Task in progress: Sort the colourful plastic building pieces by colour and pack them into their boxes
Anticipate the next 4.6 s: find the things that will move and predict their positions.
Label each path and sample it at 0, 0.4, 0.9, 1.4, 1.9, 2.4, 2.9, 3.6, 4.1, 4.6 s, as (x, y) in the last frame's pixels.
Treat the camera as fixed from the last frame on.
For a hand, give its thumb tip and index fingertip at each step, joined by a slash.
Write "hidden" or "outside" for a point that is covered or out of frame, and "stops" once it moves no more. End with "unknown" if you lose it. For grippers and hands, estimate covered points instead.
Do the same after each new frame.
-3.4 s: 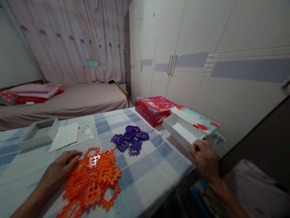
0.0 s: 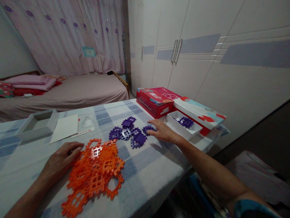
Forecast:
bunch of purple building pieces: (148, 130) (148, 130) (148, 130) (148, 130) (148, 129) (138, 136) (160, 125) (179, 122) stops
right hand: (149, 130)/(148, 122) (185, 120)/(181, 118) (185, 119)/(181, 117) (145, 140)/(145, 127) (145, 134)/(145, 125) (136, 144)/(135, 133) (158, 129)/(156, 119) (148, 134)/(146, 122) (142, 138)/(139, 124) (139, 138)/(137, 135)

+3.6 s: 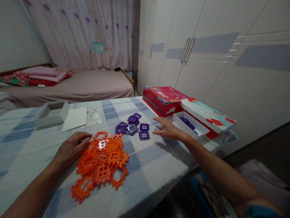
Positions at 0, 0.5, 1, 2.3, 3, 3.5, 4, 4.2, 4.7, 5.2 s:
bunch of purple building pieces: (134, 119) (134, 119) (134, 119) (134, 115) (198, 111) (192, 126) (192, 126) (192, 126) hidden hidden
right hand: (154, 131)/(153, 119) (147, 135)/(145, 120) (144, 134)/(142, 131) (132, 120)/(134, 109) (194, 115)/(194, 105) (192, 116)/(189, 113) (181, 120)/(177, 119) (148, 136)/(143, 121) (134, 136)/(134, 120) (133, 137)/(131, 123)

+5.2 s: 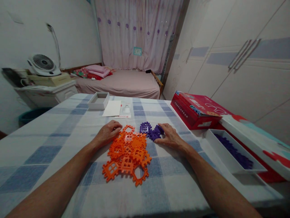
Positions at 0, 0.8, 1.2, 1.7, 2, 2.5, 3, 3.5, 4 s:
bunch of purple building pieces: (153, 131) (153, 133) (152, 134) (154, 126) (143, 125) (155, 119) (165, 140) (203, 135) (226, 140)
right hand: (156, 140)/(156, 125) (153, 141)/(155, 132) (153, 140)/(154, 133) (155, 120)/(159, 127) (141, 125)/(145, 124) (151, 122)/(152, 114) (164, 143)/(164, 137) (198, 135)/(201, 128) (232, 141)/(231, 134)

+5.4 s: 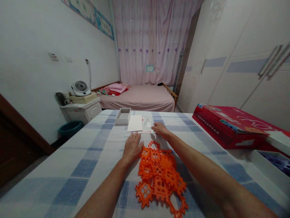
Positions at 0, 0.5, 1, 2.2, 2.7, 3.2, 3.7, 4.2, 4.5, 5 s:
white printed card: (147, 124) (147, 124) (147, 123) outside outside outside stops
white box with grey interior: (123, 116) (123, 116) (123, 116) (123, 116) (123, 116) (123, 116) (123, 116) (123, 116) (125, 117) (208, 153)
left hand: (141, 142)/(141, 135) (140, 141)/(141, 135) (139, 143)/(142, 134) (140, 141)/(140, 137) (141, 141)/(140, 139) (140, 141)/(140, 139) (142, 142)/(142, 139) (126, 125)/(126, 117) (128, 121)/(128, 122) (219, 173)/(218, 175)
right hand: (151, 129)/(152, 128) (148, 126)/(151, 126) (153, 123)/(152, 124) outside outside outside (222, 169)/(217, 159) (202, 162)/(197, 155) (203, 163)/(196, 156) (231, 148)/(218, 145)

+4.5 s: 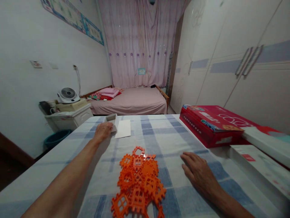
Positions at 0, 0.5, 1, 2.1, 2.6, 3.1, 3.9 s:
white box with grey interior: (110, 123) (186, 155) (190, 166) stops
bunch of orange building pieces: (140, 177) (140, 177) (140, 177) (143, 166) (169, 151) (192, 164) (187, 166)
left hand: (112, 127)/(113, 129) (194, 175)/(194, 177) (149, 157)/(149, 150) (145, 173)/(143, 160) (171, 156)/(165, 146) (199, 170)/(194, 152) (141, 153)/(140, 148)
right hand: (185, 165)/(180, 158) (208, 148)/(199, 145) (201, 152)/(198, 144) (145, 170)/(148, 151) unknown

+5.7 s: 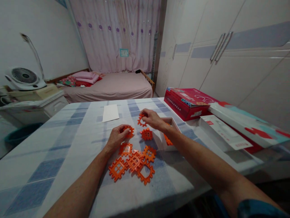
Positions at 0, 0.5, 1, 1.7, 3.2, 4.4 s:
orange pentagon frame piece: (142, 120) (168, 130) hidden hidden hidden hidden
orange square window piece: (129, 131) (129, 132) (133, 134) (134, 136) hidden hidden
small stack of orange pieces: (146, 134) (146, 134) (147, 134) (147, 134) (145, 134) (169, 128)
left hand: (132, 128)/(131, 128) (132, 128)/(131, 127) (134, 129)/(135, 128) (135, 130)/(136, 130) (128, 123)/(132, 127) (130, 124)/(133, 128)
right hand: (145, 119)/(141, 118) (174, 131)/(165, 127) (148, 135)/(146, 131) (179, 132)/(175, 131) (146, 137)/(144, 130) (164, 122)/(166, 116)

